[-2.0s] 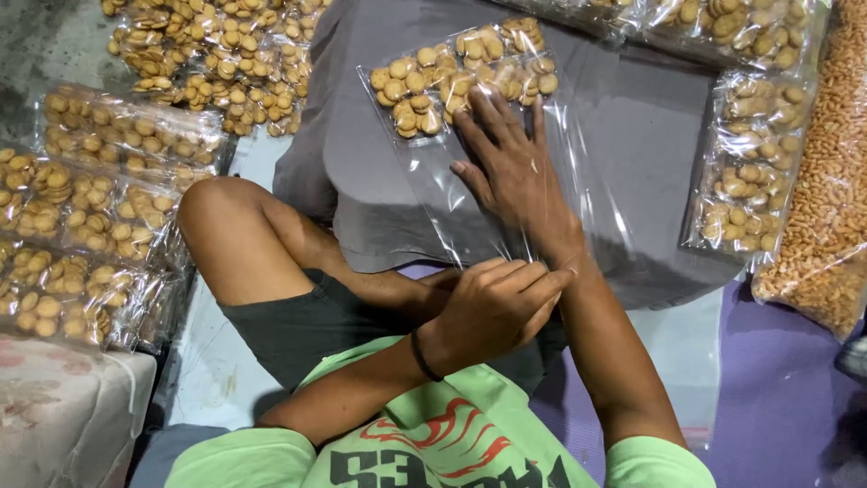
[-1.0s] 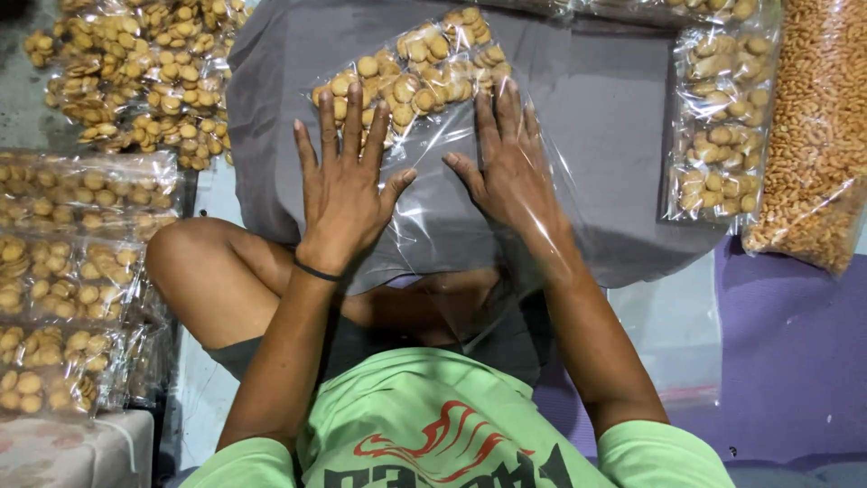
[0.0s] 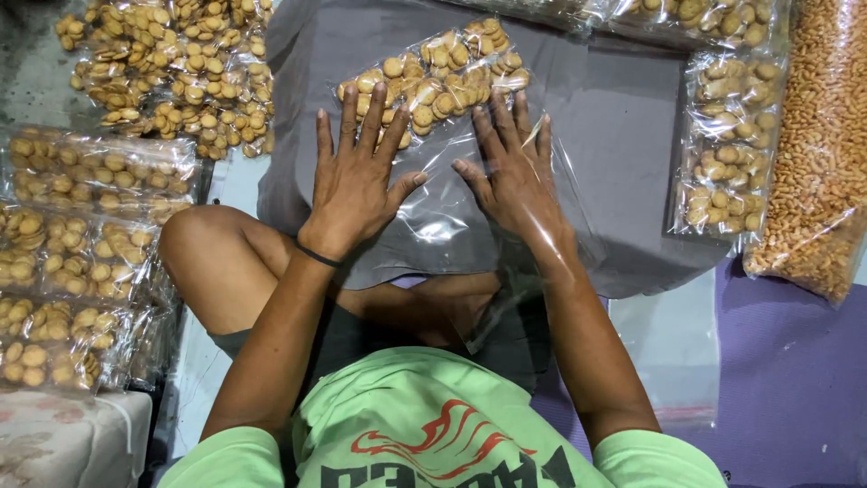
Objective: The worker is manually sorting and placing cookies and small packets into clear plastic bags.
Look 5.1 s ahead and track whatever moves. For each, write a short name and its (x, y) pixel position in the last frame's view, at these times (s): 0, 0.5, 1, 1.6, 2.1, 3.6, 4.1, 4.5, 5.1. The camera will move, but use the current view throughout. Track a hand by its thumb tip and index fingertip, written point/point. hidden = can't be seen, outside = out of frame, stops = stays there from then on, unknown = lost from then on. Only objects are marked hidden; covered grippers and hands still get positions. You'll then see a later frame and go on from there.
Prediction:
clear bag filled with cookie packets: (436, 84) (435, 78) (450, 115) (443, 128) (441, 123) (449, 149) (452, 150) (454, 150) (456, 141)
left hand: (423, 173)/(403, 104) (452, 158)/(438, 88) (439, 184)/(450, 119) (339, 187)/(362, 149) (369, 224)/(387, 195) (381, 197)/(388, 190) (375, 154)/(382, 138) (387, 130)/(381, 131) (360, 135)/(354, 126)
right hand: (457, 165)/(479, 110) (459, 174)/(479, 115) (438, 384)/(429, 310) (566, 221)/(542, 180) (518, 219)/(500, 195) (527, 215)/(520, 202) (546, 165)/(546, 152) (549, 139)/(546, 140) (544, 125)/(545, 134)

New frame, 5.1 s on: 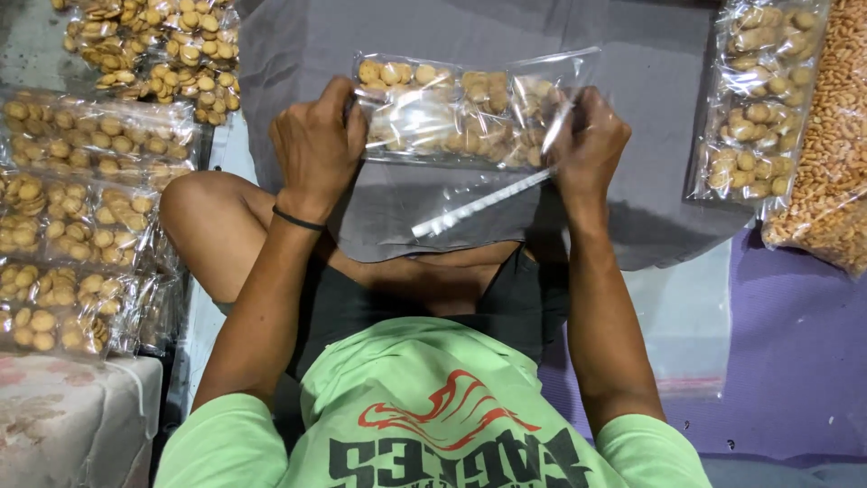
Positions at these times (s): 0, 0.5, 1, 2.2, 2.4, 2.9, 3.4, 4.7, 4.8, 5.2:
clear bag filled with cookie packets: (457, 113) (460, 116) (457, 118) (460, 97) (458, 102) (454, 104) (454, 97) (460, 142) (464, 153) (535, 165)
left hand: (353, 107)/(346, 97) (378, 77)/(358, 42) (377, 65)/(353, 75) (382, 138)/(365, 128) (385, 157)/(383, 150) (379, 101)/(367, 91) (374, 82)/(350, 13) (392, 89)/(393, 57) (396, 99)/(398, 67) (468, 89)/(478, 67)
right hand: (552, 94)/(554, 104) (554, 106)/(558, 108) (552, 84)/(556, 78) (543, 167)/(553, 138) (542, 161)/(549, 144) (552, 107)/(554, 101) (546, 92)/(569, 43) (542, 154)/(541, 130) (536, 177)/(528, 128) (605, 188)/(592, 151)

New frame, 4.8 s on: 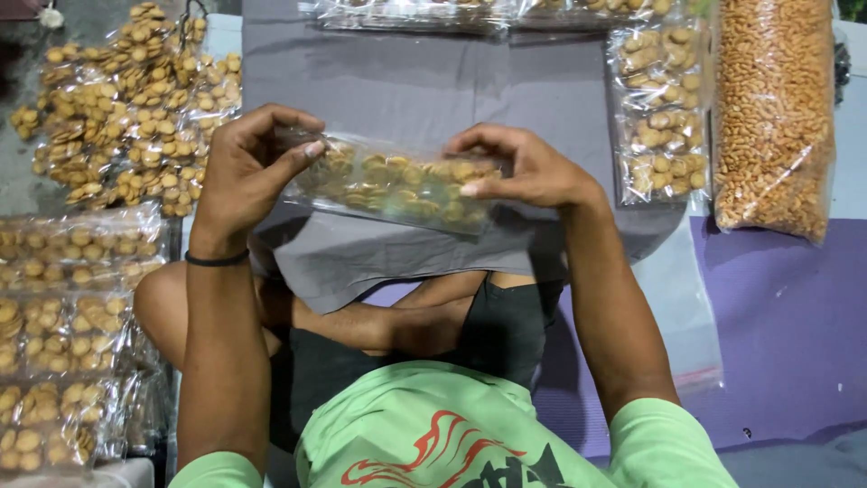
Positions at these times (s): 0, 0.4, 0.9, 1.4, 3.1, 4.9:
clear bag filled with cookie packets: (397, 184) (466, 182) (811, 117) (695, 105) (663, 92) (663, 92)
left hand: (321, 152)/(318, 124) (377, 131)/(380, 112) (496, 197)/(499, 157) (495, 294)/(506, 269) (473, 291)/(480, 281) (475, 280)/(481, 272)
right hand: (462, 193)/(447, 153) (523, 190)/(503, 161) (829, 110)/(814, 94) (661, 165)/(671, 136) (698, 391)/(699, 390) (803, 252)/(797, 245)

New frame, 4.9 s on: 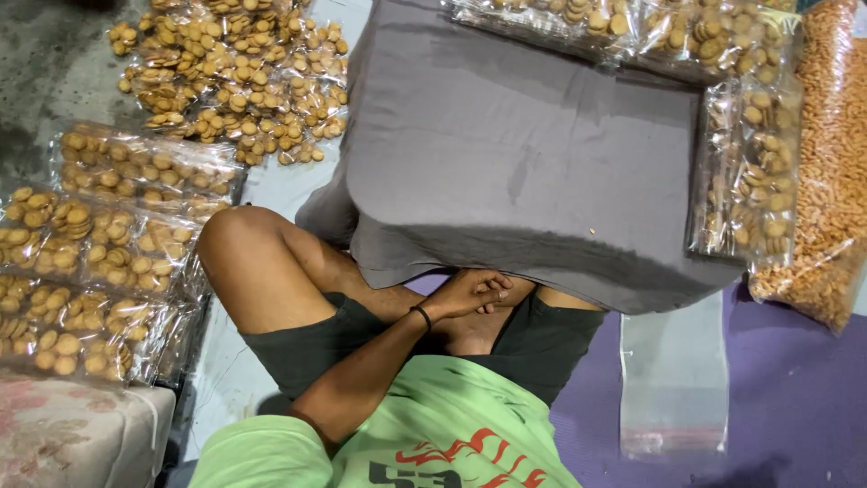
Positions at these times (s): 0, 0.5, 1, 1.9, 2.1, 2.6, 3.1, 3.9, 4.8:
large empty clear plastic bag: hidden hidden (572, 212) (453, 152) (454, 128) (465, 179) (412, 222) (406, 243) (416, 174)
left hand: (501, 295)/(507, 288) (524, 338)/(543, 295) (408, 248)/(382, 169) (349, 45)/(345, 45) (347, 3)/outside (284, 39)/(275, 19) (218, 112)/(234, 98) (327, 165)/(308, 130) (413, 136)/(387, 79)

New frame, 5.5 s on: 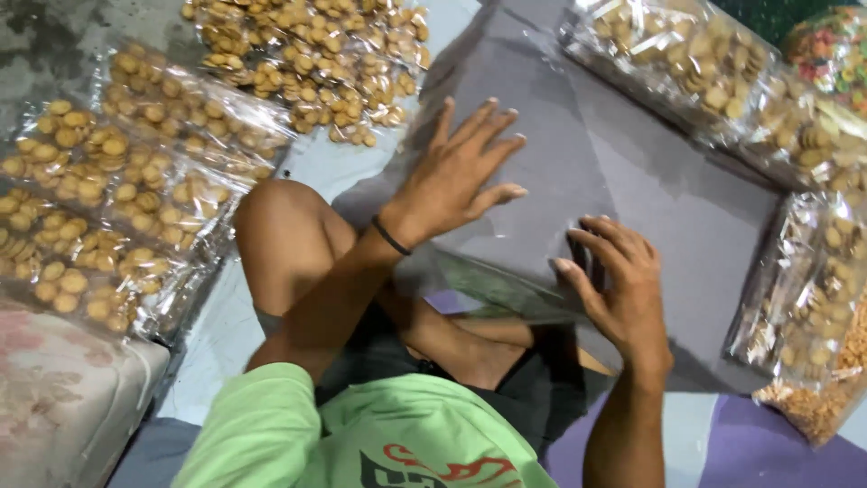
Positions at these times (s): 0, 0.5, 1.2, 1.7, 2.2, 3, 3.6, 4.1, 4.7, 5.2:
large empty clear plastic bag: (508, 183) (481, 187) (462, 169) (481, 190) (483, 198) (600, 214) stops
small cookie packet: hidden hidden hidden hidden outside (709, 209) (691, 211) (678, 218) (668, 207) (664, 218)
small cookie packet: hidden hidden hidden hidden outside (667, 236) stops
left hand: (517, 194)/(521, 142) (469, 154)/(476, 135) (443, 142)/(458, 143) (464, 160)/(480, 146) (472, 169)/(484, 157) (658, 212)/(678, 182) (671, 223)/(676, 201) (670, 225)/(674, 203) (681, 212)/(680, 199) (666, 230)/(681, 196)
right hand: (559, 261)/(571, 230) (424, 29)/outside (392, 93)/(389, 44) (415, 84)/(409, 53) outside (709, 208)/(710, 200) (677, 237)/(732, 200) (705, 215)/(705, 211) (662, 226)/(688, 197) (696, 212)/(692, 213)

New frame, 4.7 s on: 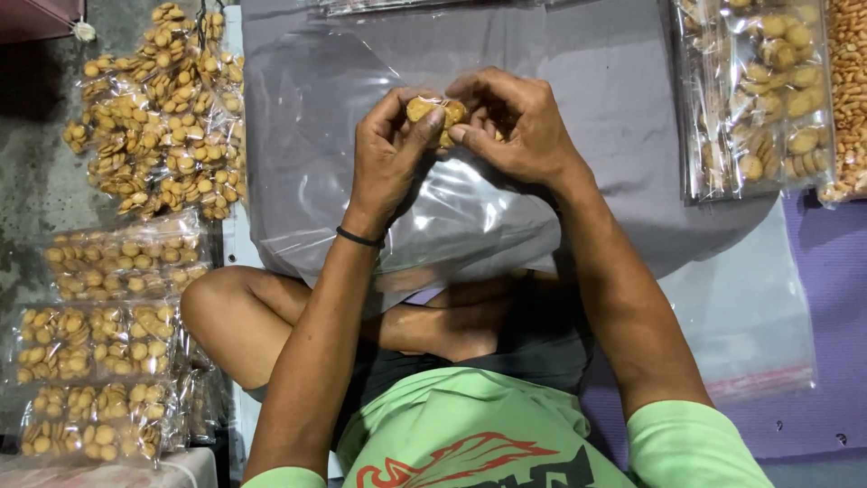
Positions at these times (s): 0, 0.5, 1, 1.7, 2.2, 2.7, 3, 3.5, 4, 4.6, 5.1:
small cookie packet: (436, 117) (445, 127) (447, 127) (449, 129) (444, 131) (440, 128) (438, 128) (436, 131) (437, 132) (430, 92) (442, 83)
left hand: (441, 117)/(441, 100) (453, 139)/(444, 94) (455, 143)/(446, 102) (442, 123)/(441, 101) (431, 117)/(433, 107) (421, 112)/(424, 97) (417, 115)/(418, 89) (417, 118)/(416, 88) (396, 118)/(421, 111) (426, 126)/(408, 92) (438, 126)/(404, 70)
right hand: (453, 135)/(450, 91) (472, 99)/(472, 101) (467, 107)/(470, 109) (460, 111)/(459, 111) (451, 118)/(452, 111) (455, 103)/(448, 88) (456, 103)/(449, 81) (449, 112)/(443, 94) (471, 111)/(444, 107) (436, 128)/(437, 55) (463, 112)/(451, 81)

